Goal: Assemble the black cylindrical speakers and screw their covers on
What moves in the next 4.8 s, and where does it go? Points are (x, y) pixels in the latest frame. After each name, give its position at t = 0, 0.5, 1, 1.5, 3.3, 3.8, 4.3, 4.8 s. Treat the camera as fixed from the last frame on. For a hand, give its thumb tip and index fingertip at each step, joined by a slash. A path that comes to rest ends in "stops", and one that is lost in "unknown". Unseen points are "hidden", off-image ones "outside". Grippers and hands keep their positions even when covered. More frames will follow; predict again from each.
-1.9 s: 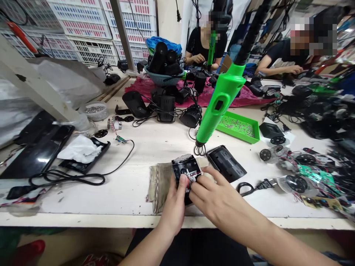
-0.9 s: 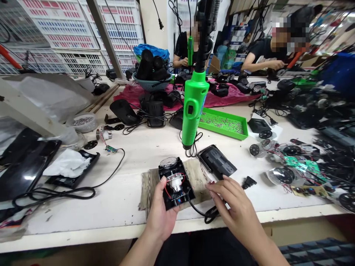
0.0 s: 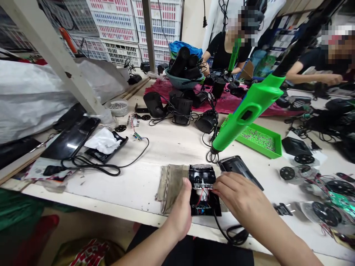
black speaker body with wiring and power cord: (204, 191) (204, 189) (200, 186) (200, 184) hidden hidden (192, 188) (191, 188)
curved black speaker cover: (241, 170) (241, 170) (241, 175) (241, 177) hidden (212, 188) (202, 188) (200, 189)
left hand: (186, 175)/(199, 170) (203, 184)/(199, 170) (195, 178)/(193, 172) (181, 174)/(200, 172) unknown
right hand: (216, 188)/(215, 194) (222, 189)/(219, 183) (249, 194)/(254, 178) (240, 193)/(254, 180) unknown

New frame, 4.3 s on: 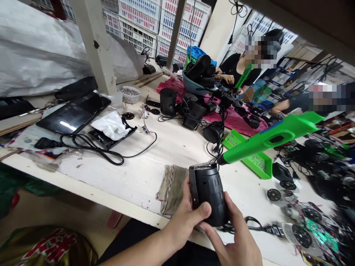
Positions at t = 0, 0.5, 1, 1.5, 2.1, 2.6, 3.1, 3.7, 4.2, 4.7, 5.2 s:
black speaker body with wiring and power cord: (200, 194) (200, 193) (199, 191) (198, 188) (201, 186) (205, 203) (206, 202) (215, 207) (205, 189) (199, 190) (215, 203)
curved black speaker cover: (210, 195) (212, 196) (209, 194) (206, 192) (208, 186) (215, 207) (215, 204) (225, 210) (209, 188) (208, 194) (224, 213)
left hand: (207, 201)/(198, 173) (217, 205)/(198, 178) unknown

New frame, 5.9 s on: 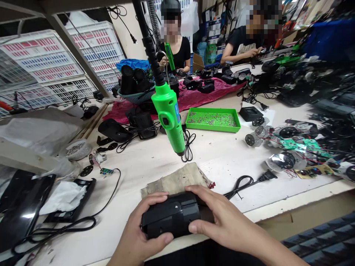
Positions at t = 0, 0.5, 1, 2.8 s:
black speaker body with wiring and power cord: (172, 213) (171, 212) (165, 189) (184, 191)
curved black speaker cover: (172, 218) (171, 218) (169, 189) (188, 189)
left hand: (172, 229)/(165, 201) (171, 236)/(161, 196) (149, 210)/(159, 180) (161, 200)/(185, 181)
right hand: (189, 226)/(184, 189) (187, 231)/(183, 185) (180, 203)/(182, 180) (199, 210)/(197, 175)

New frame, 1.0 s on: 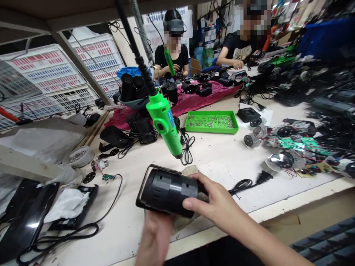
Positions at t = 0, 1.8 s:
black speaker body with wiring and power cord: (165, 192) (184, 194)
curved black speaker cover: (169, 192) (188, 192)
left hand: (150, 213)/(159, 184) (162, 203)/(185, 184)
right hand: (180, 206)/(182, 184) (200, 213)/(197, 177)

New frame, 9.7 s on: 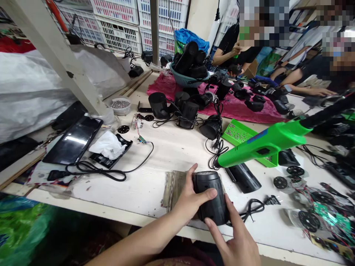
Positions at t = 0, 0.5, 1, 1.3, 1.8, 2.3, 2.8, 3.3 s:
black speaker body with wiring and power cord: (207, 199) (208, 197) (210, 198) (212, 199) (208, 192) (225, 216) (195, 193) (193, 194)
curved black speaker cover: (211, 197) (210, 195) (211, 196) (211, 196) (200, 187) (214, 226) (191, 192) (191, 194)
green electric screwdriver: (261, 146) (261, 146) (261, 146) (261, 146) (261, 146) (261, 146) (255, 140) (316, 174)
left hand: (216, 190)/(197, 166) (218, 186)/(201, 167) (219, 183)/(200, 167) (223, 197)/(193, 169) (200, 186)/(198, 178) (223, 246)/(200, 180) (199, 191)/(188, 174) (199, 191)/(190, 175)
right hand: (210, 220)/(226, 196) (208, 219)/(226, 193) (207, 213)/(227, 193) (210, 215)/(230, 193) (227, 217)/(222, 215) (236, 241)/(222, 189) (271, 154)/(248, 130) (290, 184)/(272, 155)

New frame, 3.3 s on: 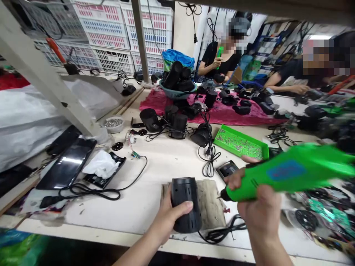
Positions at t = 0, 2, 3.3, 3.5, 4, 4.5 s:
black speaker body with wiring and power cord: (185, 205) (187, 209) (175, 204) (174, 204) (174, 205) (171, 206)
curved black speaker cover: (185, 205) (187, 209) (176, 204) (175, 204) (174, 205) (172, 206)
green electric screwdriver: (283, 174) (289, 178) (223, 145) stops
left hand: (191, 201)/(184, 185) (192, 208)/(188, 185) (180, 199)/(173, 185) (179, 201)/(172, 185) (176, 201)/(173, 188) (168, 206)/(173, 187)
right hand: (263, 187)/(250, 160) (328, 179)/(267, 141) (189, 186)/(184, 183) (189, 194)/(179, 183) (220, 210)/(218, 213) (213, 213)/(213, 216)

